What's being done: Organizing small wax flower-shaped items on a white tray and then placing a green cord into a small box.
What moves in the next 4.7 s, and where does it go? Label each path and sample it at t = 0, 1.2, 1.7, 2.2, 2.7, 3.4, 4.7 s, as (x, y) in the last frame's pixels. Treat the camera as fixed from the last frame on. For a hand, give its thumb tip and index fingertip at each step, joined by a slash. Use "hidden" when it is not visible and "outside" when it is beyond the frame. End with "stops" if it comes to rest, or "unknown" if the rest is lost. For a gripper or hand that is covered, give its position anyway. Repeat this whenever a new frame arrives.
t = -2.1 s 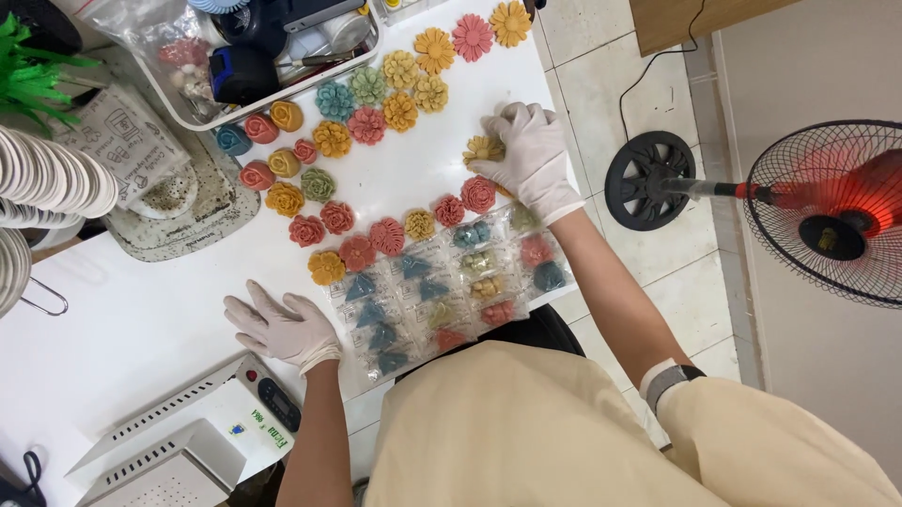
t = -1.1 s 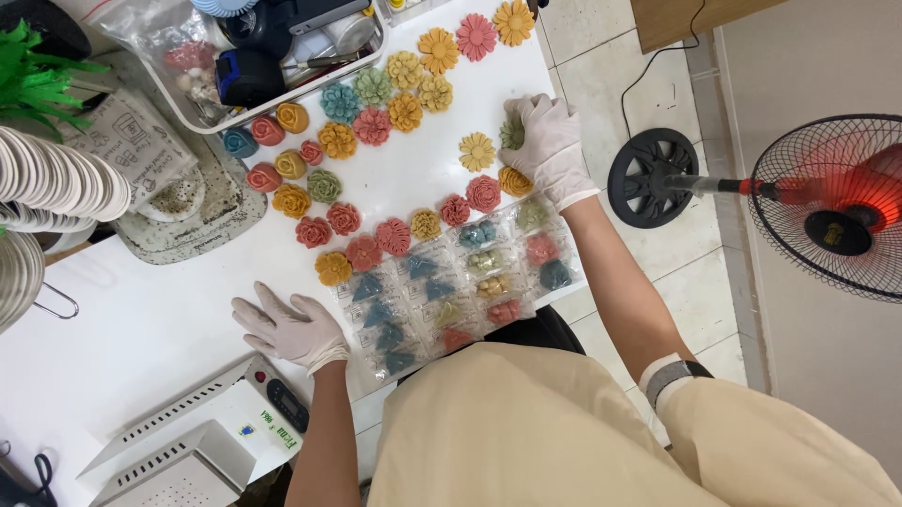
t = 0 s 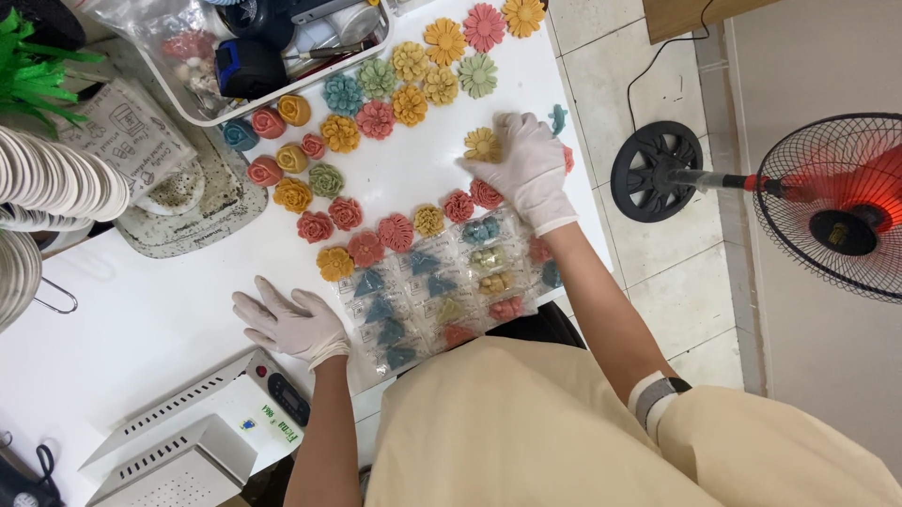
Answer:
pale yellow wax daisy: (483, 145) (509, 61) stops
small teal wax figure: (557, 118) (557, 118) (552, 110) (532, 52) stops
right hand: (464, 162)/(502, 117) (571, 82)/(589, 47) (554, 112)/(559, 107) (534, 50)/(544, 43) (546, 46)/(557, 40) (463, 266)/(468, 251) (423, 242)/(413, 191)

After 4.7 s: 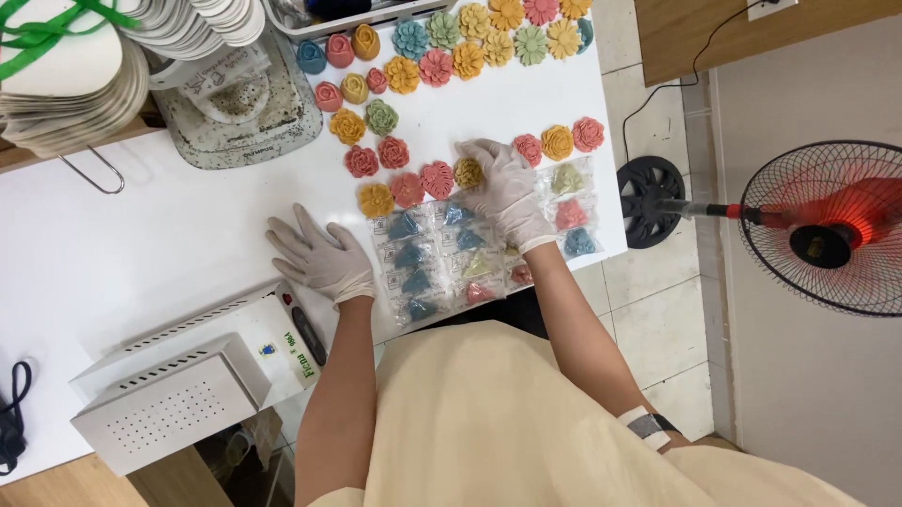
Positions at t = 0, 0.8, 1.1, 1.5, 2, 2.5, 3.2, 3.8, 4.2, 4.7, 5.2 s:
small pale yellow wax flower: (468, 173) (467, 171) (469, 169) (470, 171) (471, 173) (463, 133) (417, 107) stops
small red wax flower: (501, 164) (501, 164) (501, 164) (501, 164) (501, 164) (501, 164) (501, 164) (501, 162) (489, 151) (432, 141) (422, 139)
right hand: (463, 199)/(464, 146) (455, 193)/(467, 146) (499, 165)/(505, 131) (457, 193)/(463, 145) (467, 196)/(470, 151) (447, 149)/(463, 109) (411, 123)/(423, 82) (497, 187)/(503, 144) (476, 167)/(490, 134) (421, 160)/(437, 127) (424, 173)/(439, 137)

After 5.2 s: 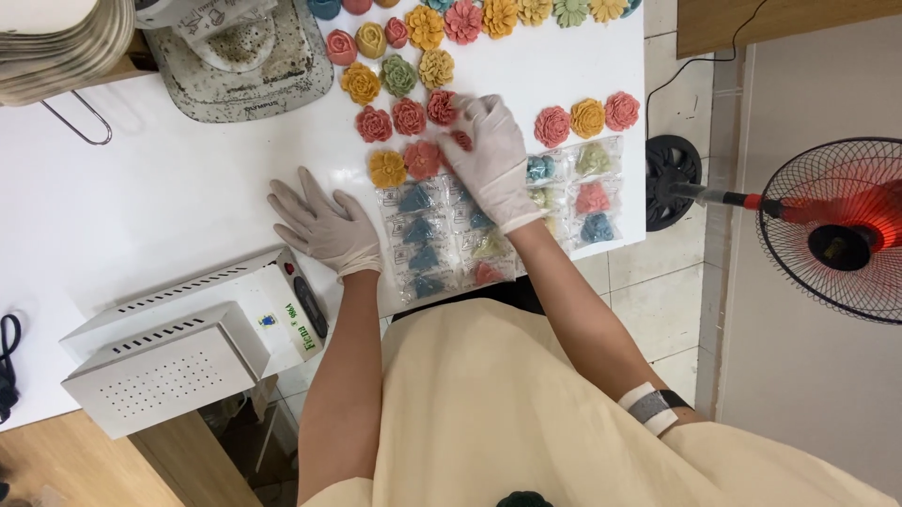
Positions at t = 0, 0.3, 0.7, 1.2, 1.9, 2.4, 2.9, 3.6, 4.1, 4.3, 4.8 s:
golden yellow wax blossom: (386, 169) (386, 168) (457, 99) (467, 59) stops
flat coral wax blossom: (421, 161) (421, 161) (421, 161) (421, 161) (413, 160) (480, 96) stops
ruffled pink wax flower: (552, 125) (552, 125) (552, 125) (552, 125) (552, 125) (552, 125) (542, 113) (533, 74) (500, 48) stops
right hand: (439, 140)/(458, 101) (383, 194)/(395, 142) (440, 125)/(467, 81) (456, 82)/(481, 31) (408, 185)/(424, 136) (465, 118)/(491, 76) (507, 126)/(523, 86) (521, 101)/(544, 53) (487, 72)/(510, 22) (487, 73)/(512, 15) (568, 131)/(580, 93)

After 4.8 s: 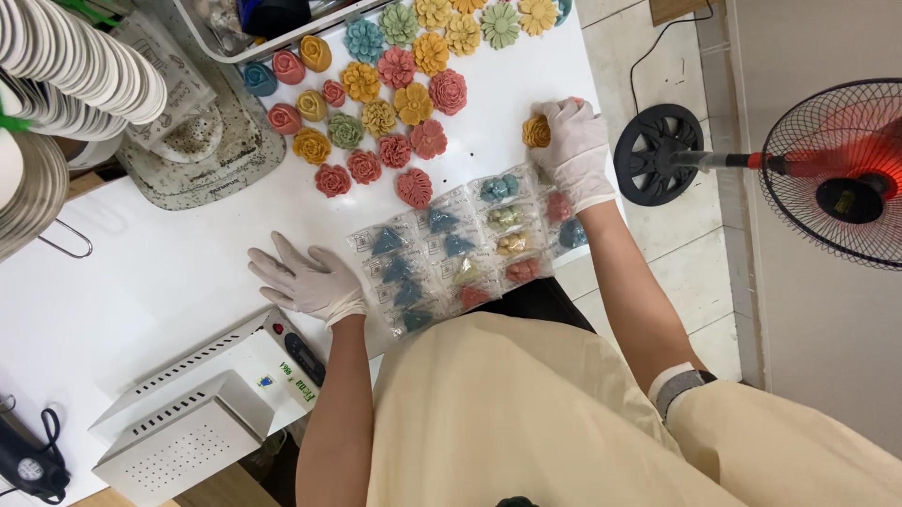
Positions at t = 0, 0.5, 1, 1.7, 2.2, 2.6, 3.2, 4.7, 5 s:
yellow wax rose: (537, 131) (462, 131) stops
pink wax peony: (576, 104) (576, 104) (572, 113) (487, 76) (481, 72) stops
pink heart-shaped wax flower: (414, 187) (414, 187) (414, 187) (414, 187) (414, 187) (410, 191) (497, 114) (486, 104) (486, 104)
right hand: (534, 150)/(539, 111) (457, 151)/(473, 95) (548, 117)/(583, 83) (473, 92)/(497, 51) (474, 104)/(494, 74) (398, 206)/(427, 172) (483, 131)/(519, 100) (498, 133)/(516, 129) (455, 179)/(466, 151)

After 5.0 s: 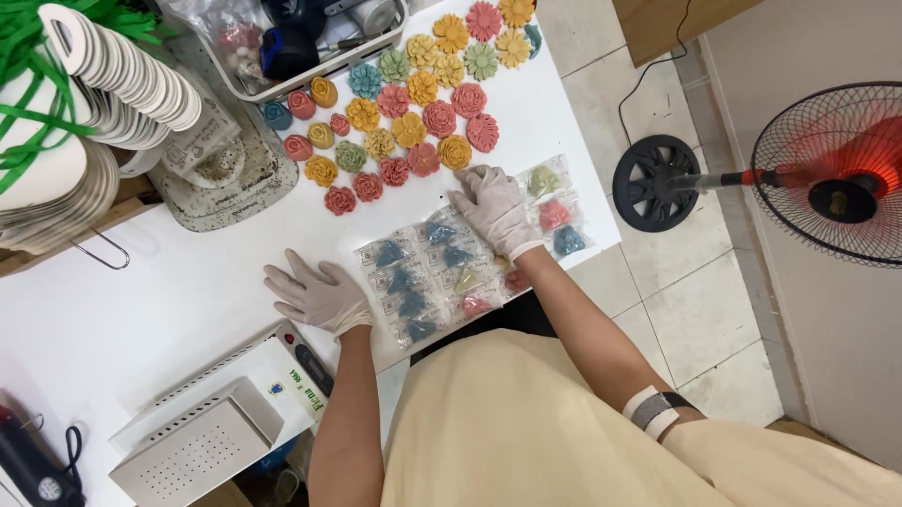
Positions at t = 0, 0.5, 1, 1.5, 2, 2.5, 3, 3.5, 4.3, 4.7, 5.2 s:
bundle of green cords: (35, 92) (35, 92) (35, 92) (35, 92) (35, 92) (35, 92) (12, 100) (28, 82) outside (24, 397) (162, 299)
left hand: (322, 264)/(286, 251) (324, 266)/(288, 253) (348, 289)/(313, 279) (378, 339)/(345, 329) (385, 353)/(354, 345) (278, 386)/(231, 366) (194, 468)/(143, 452) (202, 481)/(164, 462) (212, 475)/(179, 460) (218, 504)/(180, 501) outside
right hand: (451, 197)/(460, 173) (514, 203)/(516, 188) (608, 232)/(615, 218) (581, 204)/(578, 190) (517, 164)/(506, 145) (211, 257)/(161, 123) (100, 193)/outside (85, 110)/(47, 60) outside (36, 386)/(26, 379) (155, 270)/(160, 277)

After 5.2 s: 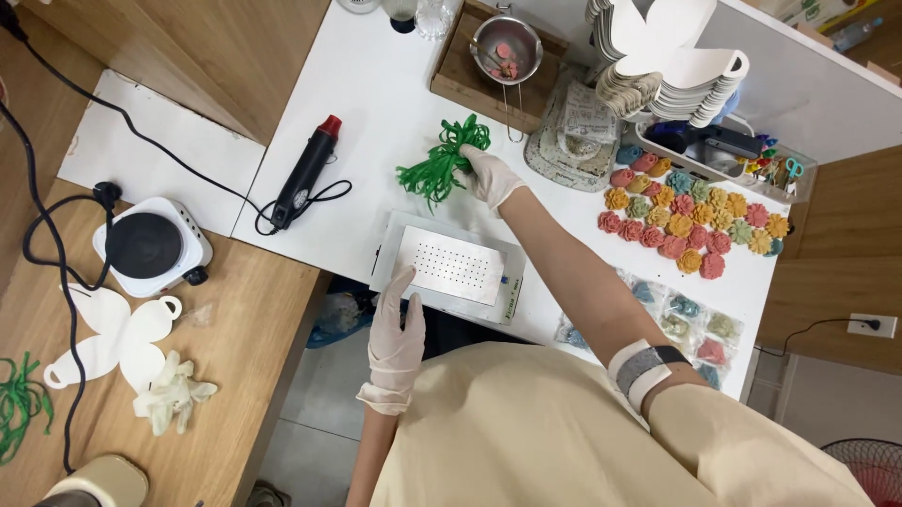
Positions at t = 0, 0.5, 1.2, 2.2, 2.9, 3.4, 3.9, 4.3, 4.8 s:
bundle of green cords: (444, 161) (398, 107) (387, 25) (393, 80) stops
white petal-shaped box cutout: (662, 51) (662, 51) (662, 51) (662, 51) (662, 63) (798, 60) (478, 253) (457, 262) (454, 258)
left hand: (418, 298)/(411, 270) (411, 302)/(403, 274) (378, 300)/(363, 273) (447, 274)/(447, 245) (473, 289)/(471, 259) (471, 277)/(462, 252) (414, 294)/(397, 282) (415, 296)/(376, 274) (402, 267)/(363, 234)
right hand: (460, 145)/(455, 151) (413, 94)/(407, 101) (397, 17)/(396, 22) (752, 59)/(792, 52) (721, 86)/(746, 94) (868, 94)/(864, 113) (534, 270)/(537, 271) (510, 279)/(508, 280) (554, 345)/(551, 349)

